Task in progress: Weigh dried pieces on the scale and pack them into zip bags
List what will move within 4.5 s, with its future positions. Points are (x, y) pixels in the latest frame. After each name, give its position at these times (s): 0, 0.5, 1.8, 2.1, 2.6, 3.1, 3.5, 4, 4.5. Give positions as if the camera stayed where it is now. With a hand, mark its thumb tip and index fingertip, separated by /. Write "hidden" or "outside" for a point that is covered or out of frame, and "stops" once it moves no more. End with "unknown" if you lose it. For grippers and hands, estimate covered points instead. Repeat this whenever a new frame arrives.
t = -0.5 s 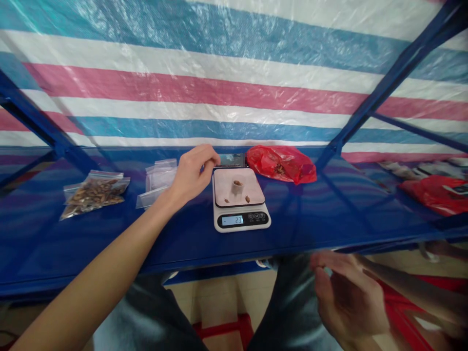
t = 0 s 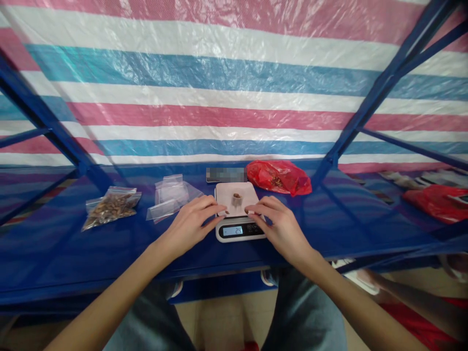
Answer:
pinch of brown dried pieces: hidden hidden hidden hidden hidden hidden (273, 170) (257, 165) (237, 191)
left hand: (223, 217)/(227, 211) (226, 211)/(226, 214) (219, 181)/(204, 194) (218, 181)/(204, 194) (217, 181)/(203, 194) (217, 182)/(204, 195) (215, 182)/(203, 194) (213, 181)/(202, 193) (212, 180)/(200, 192)
right hand: (251, 213)/(244, 212) (245, 208)/(243, 212) (270, 178)/(262, 176) (267, 181)/(257, 177) (266, 182)/(254, 177) (266, 182)/(257, 182) (269, 170)/(261, 171) (256, 166)/(250, 165) (235, 187)/(228, 189)

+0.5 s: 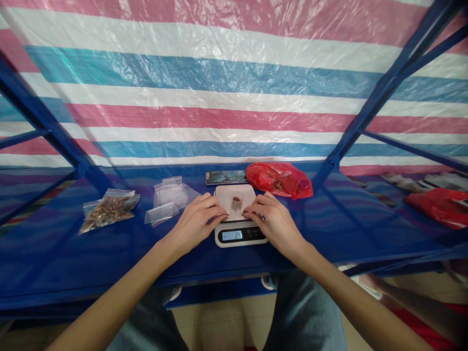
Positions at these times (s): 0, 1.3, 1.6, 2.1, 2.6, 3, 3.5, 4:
pinch of brown dried pieces: hidden hidden hidden hidden hidden (274, 173) (258, 168) (237, 195)
left hand: (226, 215)/(225, 219) (218, 184)/(204, 197) (218, 184)/(203, 197) (216, 184)/(202, 197) (216, 185)/(203, 198) (215, 185)/(203, 198) (213, 184)/(202, 196) (211, 182)/(200, 195)
right hand: (245, 212)/(243, 216) (270, 181)/(262, 179) (268, 184)/(257, 179) (266, 185)/(255, 180) (266, 185)/(257, 185) (269, 172)/(262, 173) (257, 169)/(250, 168) (235, 191)/(228, 193)

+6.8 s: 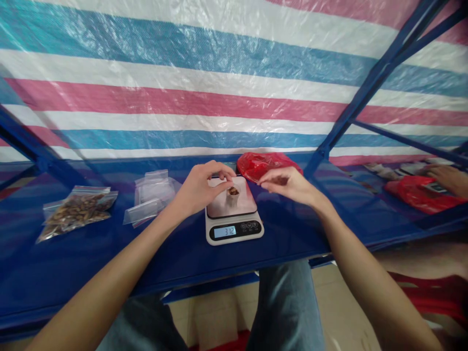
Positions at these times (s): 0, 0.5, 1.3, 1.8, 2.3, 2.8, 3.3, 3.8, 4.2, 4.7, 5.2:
brown dried piece: hidden hidden hidden hidden hidden hidden hidden (267, 163) (237, 183) (235, 185) (236, 187)
left hand: (232, 181)/(235, 178) (237, 185)/(240, 188) (211, 176)/(214, 177) (210, 178)/(214, 180) (210, 179)/(214, 183) stops
right hand: (262, 187)/(259, 187) (260, 223)/(258, 219) (271, 212)/(274, 216) (264, 196)/(265, 198) (267, 163)/(267, 170) (269, 169)/(259, 167) (266, 175)/(263, 176) (271, 165)/(264, 165) (236, 183)/(235, 182) (233, 185)/(232, 183) (257, 156)/(252, 158)

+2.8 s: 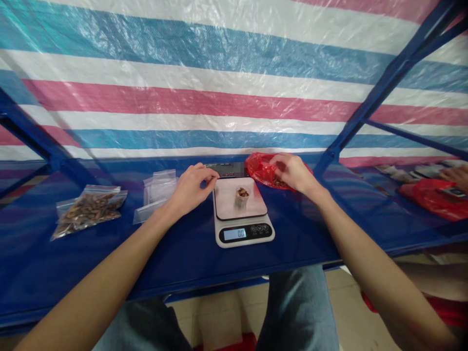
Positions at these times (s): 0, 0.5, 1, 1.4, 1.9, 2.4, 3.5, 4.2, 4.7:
brown dried piece: hidden hidden (274, 164) (246, 184) (244, 186) (245, 188) (245, 188) (245, 188) hidden
left hand: (215, 180)/(218, 182) (213, 179)/(217, 182) (215, 180)/(218, 182) (214, 179)/(218, 181) (215, 180)/(218, 183) (216, 180)/(218, 182) (196, 158)/(202, 175) stops
right hand: (277, 170)/(267, 168) (274, 177)/(271, 177) (279, 166)/(272, 166) (246, 185)/(245, 183) (243, 186)/(242, 185) (268, 157)/(263, 159) (269, 176)/(259, 172) (276, 156)/(271, 156) (236, 178)/(230, 177)

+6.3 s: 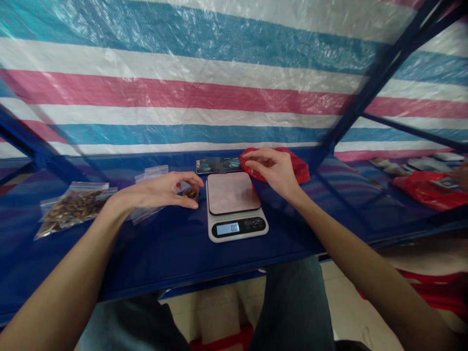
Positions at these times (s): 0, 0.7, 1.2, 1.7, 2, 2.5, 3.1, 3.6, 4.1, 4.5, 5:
small clear plastic cup: (192, 193) (192, 197) (192, 197) (192, 197) (192, 197) (192, 197) (192, 197) (192, 197) (192, 197) (191, 196) (220, 181)
left hand: (198, 204)/(204, 189) (196, 172)/(194, 179) (183, 171)/(183, 176) (177, 172)/(182, 175) (178, 171)/(182, 175) (179, 170)/(181, 173) (177, 176)/(167, 185) (179, 173)/(170, 183) (182, 175)/(178, 181) (196, 207)/(200, 182) (227, 190)/(226, 179)
right hand: (246, 163)/(243, 159) (244, 165)/(242, 160) (186, 175)/(182, 175) (180, 188)/(174, 189) (184, 194)/(183, 192) (217, 166)/(216, 172) (255, 220)/(269, 226) (262, 212)/(279, 216) (267, 146)/(268, 157) (262, 151)/(271, 165) (264, 150)/(274, 164)

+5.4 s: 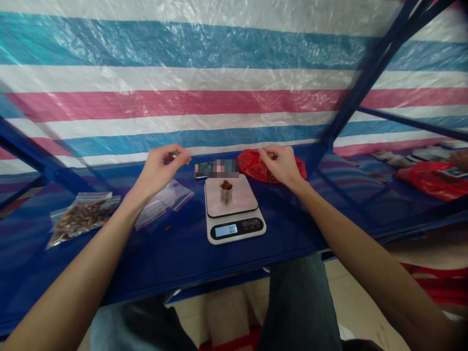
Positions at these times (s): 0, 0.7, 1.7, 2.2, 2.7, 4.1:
brown dried piece: (166, 228) (166, 228) (188, 196) (199, 181) (227, 180) hidden
left hand: (192, 155)/(189, 164) (195, 176)/(183, 187) (174, 225)/(172, 220) (203, 184)/(201, 188) (227, 179)/(228, 180) (213, 185)/(212, 178)
right hand: (260, 151)/(271, 163) (254, 155)/(267, 168) (253, 157)/(267, 168) (254, 155)/(268, 167) (254, 154)/(268, 166) (266, 161)/(262, 164)

